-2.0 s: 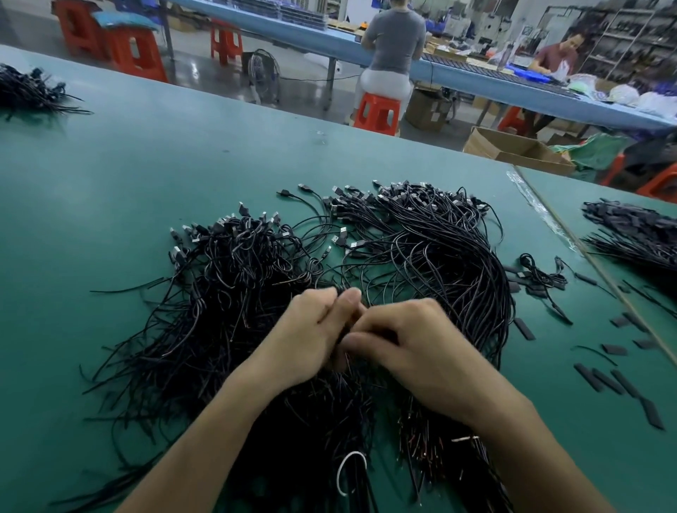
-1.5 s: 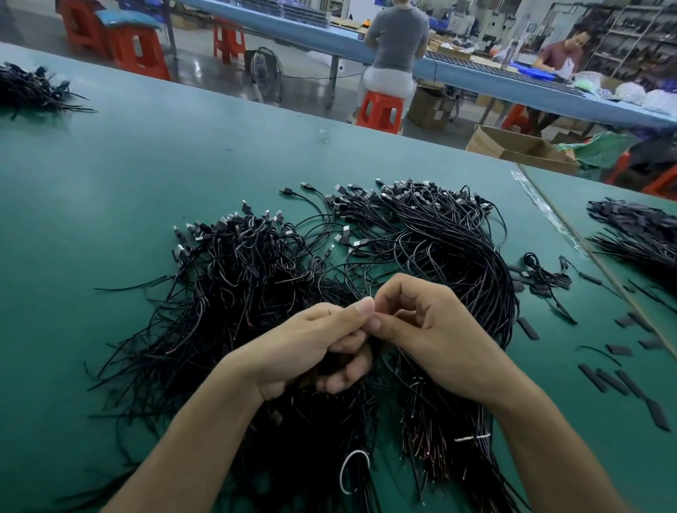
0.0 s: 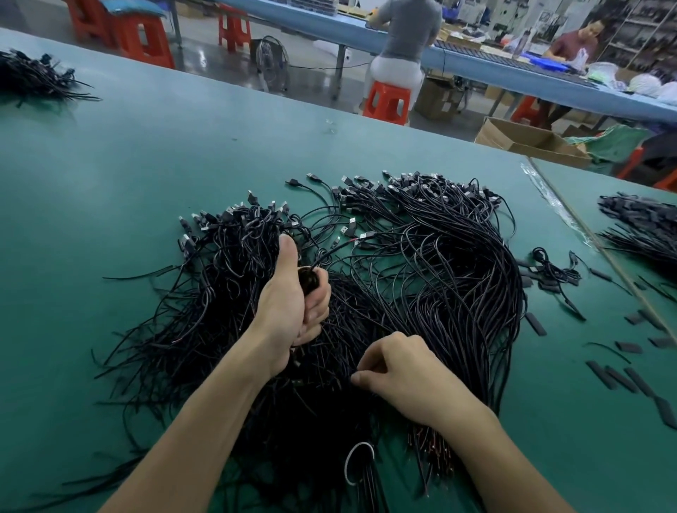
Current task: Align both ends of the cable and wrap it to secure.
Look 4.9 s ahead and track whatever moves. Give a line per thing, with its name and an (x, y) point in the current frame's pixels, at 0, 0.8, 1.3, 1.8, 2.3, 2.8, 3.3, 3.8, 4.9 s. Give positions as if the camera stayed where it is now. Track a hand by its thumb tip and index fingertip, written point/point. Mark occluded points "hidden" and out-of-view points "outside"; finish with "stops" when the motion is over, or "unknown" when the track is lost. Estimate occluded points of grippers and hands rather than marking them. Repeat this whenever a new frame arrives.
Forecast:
black USB cable: (307, 288) (316, 291) (352, 311) (355, 298) (356, 310) (342, 297) (341, 344) (341, 334) (361, 323)
black twist tie: (353, 372) (385, 318) (365, 298) (342, 287) (337, 293) (331, 298) hidden hidden hidden
left hand: (292, 232)/(312, 305) (313, 235)/(334, 300) (369, 266)/(396, 258) (342, 245)/(388, 251) (367, 276)/(388, 264) (336, 245)/(371, 301) (371, 259)/(356, 333) (336, 249)/(359, 338) (375, 266)/(382, 317)
right hand: (346, 372)/(356, 373) (382, 325)/(382, 308) (365, 298)/(367, 285) (352, 315)/(367, 299) (366, 297)/(338, 295) (354, 309)/(361, 304) (357, 326)/(352, 327) (352, 327)/(332, 308) (375, 291)/(368, 288)

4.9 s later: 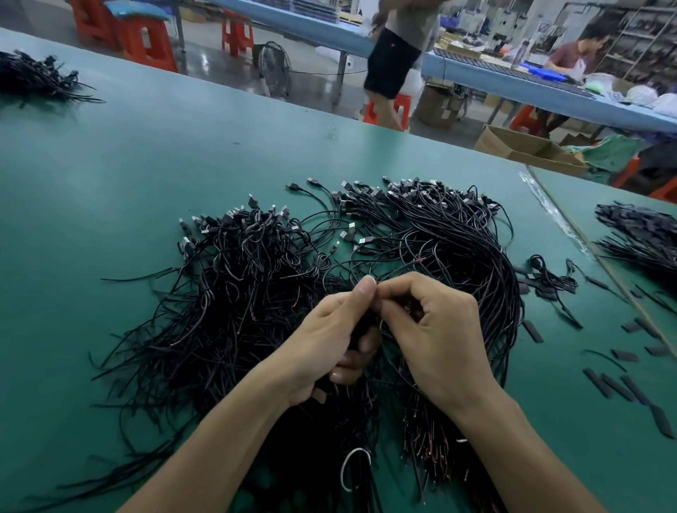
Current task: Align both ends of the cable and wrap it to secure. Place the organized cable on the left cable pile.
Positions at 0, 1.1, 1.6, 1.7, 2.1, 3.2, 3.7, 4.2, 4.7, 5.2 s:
black USB cable: (360, 330) (344, 316) (341, 327) (340, 326) (357, 304) (346, 320) (366, 314) (381, 283) (381, 328) (378, 294)
left hand: (374, 274)/(381, 324) (345, 270)/(349, 309) (358, 291)/(348, 326) (361, 294)/(349, 325) (352, 271)/(357, 301) (360, 291)/(365, 295) (363, 280)/(370, 299) (371, 286)/(389, 267) (383, 279)/(391, 318) (355, 277)/(380, 311)
right hand: (374, 298)/(367, 295) (357, 312)/(347, 298) (355, 317)/(351, 314) (353, 313)/(354, 313) (369, 290)/(360, 295) (366, 310)/(358, 298) (374, 289)/(371, 297) (383, 286)/(374, 288) (377, 302)/(367, 310) (384, 293)/(378, 295)

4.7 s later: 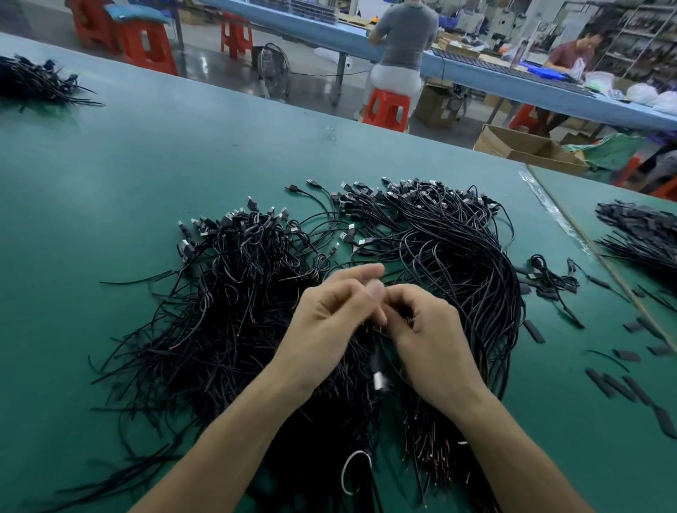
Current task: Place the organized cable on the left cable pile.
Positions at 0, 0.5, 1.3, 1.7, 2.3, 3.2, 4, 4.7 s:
black USB cable: (380, 330) (377, 295) (378, 336) (376, 315) (385, 305) (252, 229) hidden hidden
black USB cable: hidden hidden hidden hidden hidden (380, 317) (295, 339) (342, 315)
black twist tie: hidden hidden (393, 314) (388, 317) (381, 322) hidden hidden hidden
left hand: (381, 281)/(389, 320) (353, 278)/(379, 313) (393, 319)/(398, 321) (367, 276)/(384, 341) (378, 324)/(395, 317) (252, 267)/(230, 233) (309, 254)/(327, 278) (358, 317)/(337, 317)
right hand: (375, 303)/(366, 311) (382, 294)/(377, 297) (393, 297)/(387, 303) (382, 306)/(379, 309) (378, 318)/(370, 336) (381, 318)/(392, 316) (314, 366)/(338, 395) (343, 319)/(334, 280)

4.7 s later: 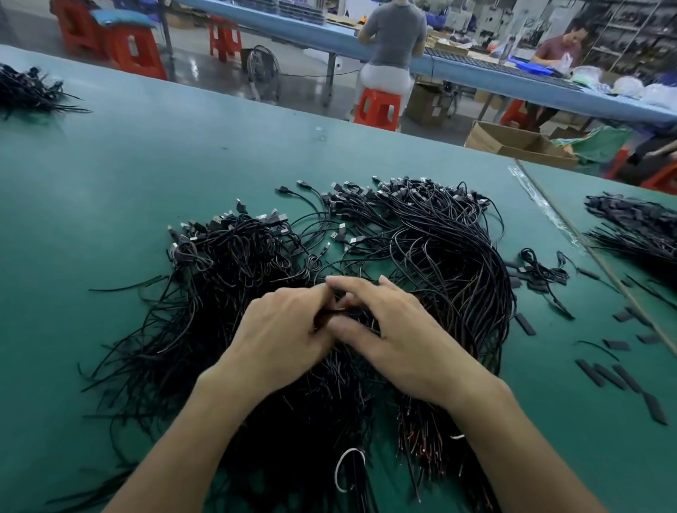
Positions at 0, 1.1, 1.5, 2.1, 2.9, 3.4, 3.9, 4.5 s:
black USB cable: (330, 314) (336, 324) (312, 334) (326, 323) (326, 343) (315, 353) (330, 338) (303, 302)
left hand: (346, 315)/(326, 316) (343, 284)/(350, 324) (319, 248)/(305, 301) (339, 266)/(336, 352) (347, 279)/(351, 355) (352, 290)/(315, 351) (347, 275)/(361, 336) (300, 250)/(320, 288)
right hand: (331, 317)/(322, 279) (341, 314)/(342, 337) (335, 293)/(336, 325) (332, 291)/(339, 302) (335, 313)/(346, 334) (341, 313)/(356, 319) (342, 296)/(356, 308) (307, 357)/(316, 352)

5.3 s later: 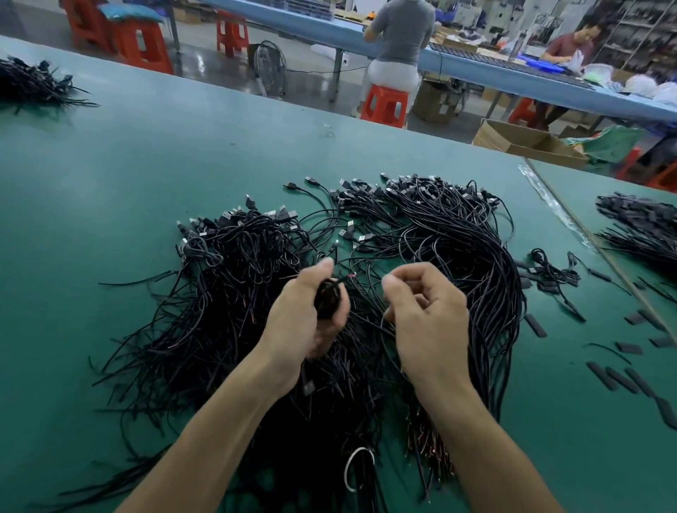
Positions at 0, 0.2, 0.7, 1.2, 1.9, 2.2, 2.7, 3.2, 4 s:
black USB cable: (327, 301) (333, 309) (336, 304) (330, 303) (331, 297) (333, 323) (333, 357) (343, 364) (367, 322)
black twist tie: (377, 279) (316, 287) (320, 293) (317, 295) (320, 299) (322, 306) hidden hidden (373, 302)
left hand: (331, 256)/(342, 323) (344, 277)/(371, 267) (325, 253)/(376, 266) (318, 252)/(370, 253) (312, 245)/(368, 287) (340, 266)/(341, 325) (382, 308)/(365, 353) (390, 406)/(376, 388) (371, 308)/(389, 320)
right hand: (386, 275)/(382, 289) (347, 295)/(344, 303) (364, 294)/(365, 311) (348, 301)/(342, 295) (341, 311)/(326, 311) (339, 327)/(340, 333) (348, 334)/(334, 338) (342, 339)/(341, 344) (378, 297)/(381, 300)

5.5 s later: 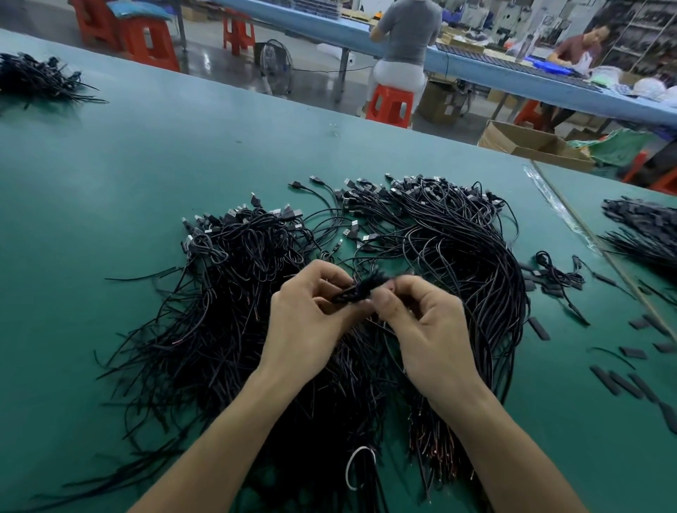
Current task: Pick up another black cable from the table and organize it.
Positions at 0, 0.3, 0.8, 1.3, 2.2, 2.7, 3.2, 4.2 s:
black USB cable: (360, 290) (340, 299) (365, 325) (388, 306) (343, 313) (331, 312) (306, 263) (265, 236)
black USB cable: hidden hidden hidden hidden hidden hidden (369, 298) (320, 294)
black twist tie: hidden (348, 317) (376, 310) (368, 313) (354, 319) (343, 335) hidden hidden
left hand: (381, 302)/(355, 285) (364, 279)/(355, 270) (378, 290)/(383, 322) (360, 273)/(402, 320) (354, 318)/(372, 314) (349, 342)/(362, 314) (321, 288)/(301, 248) (318, 315)/(341, 294)
right hand: (370, 291)/(368, 296) (349, 322)/(349, 327) (380, 306)/(377, 312) (395, 282)/(396, 285) (359, 324)/(347, 319) (342, 333)/(342, 342) (370, 306)/(365, 301) (291, 335)/(278, 341)

